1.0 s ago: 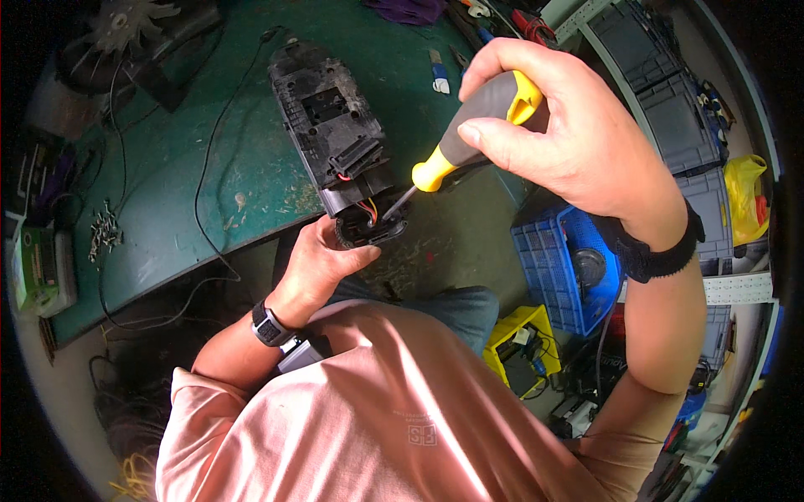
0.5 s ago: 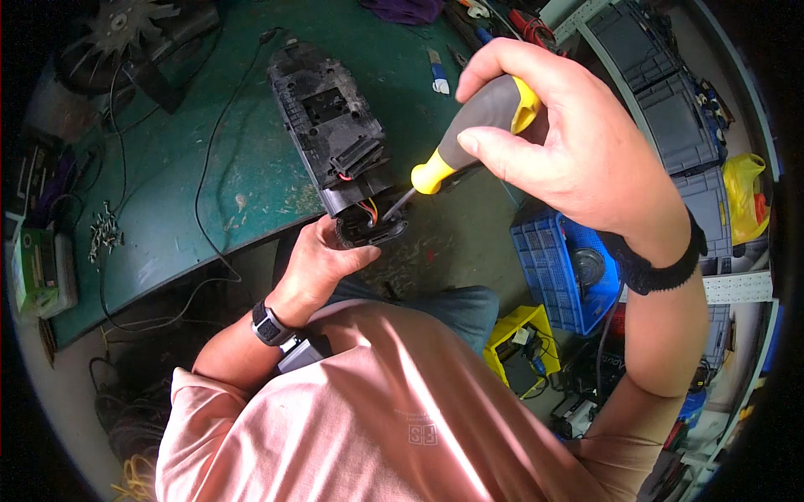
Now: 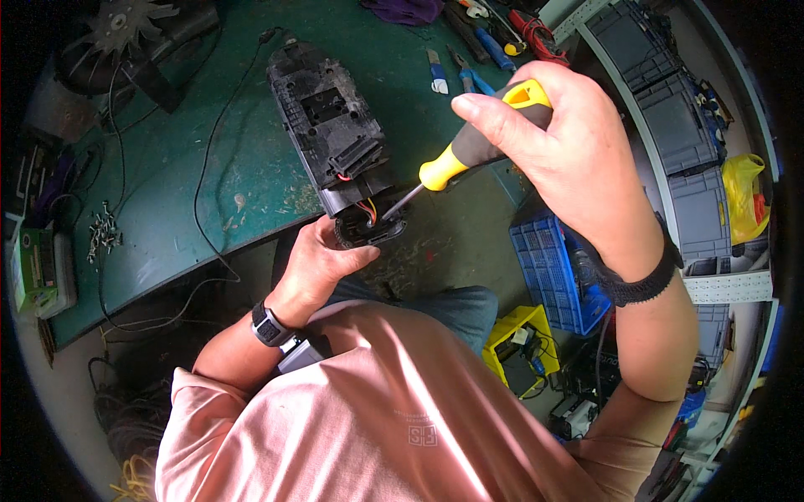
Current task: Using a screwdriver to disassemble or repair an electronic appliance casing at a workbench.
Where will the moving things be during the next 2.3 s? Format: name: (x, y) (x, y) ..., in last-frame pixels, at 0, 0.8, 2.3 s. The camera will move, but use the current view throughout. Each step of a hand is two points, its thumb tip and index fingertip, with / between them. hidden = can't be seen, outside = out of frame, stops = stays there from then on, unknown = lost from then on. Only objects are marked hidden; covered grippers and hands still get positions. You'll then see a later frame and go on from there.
yellow and gray screwdriver: (466, 151) (479, 159) (442, 167)
right hand: (471, 113)/(511, 122) (492, 130)/(511, 119) (446, 139)/(478, 114)

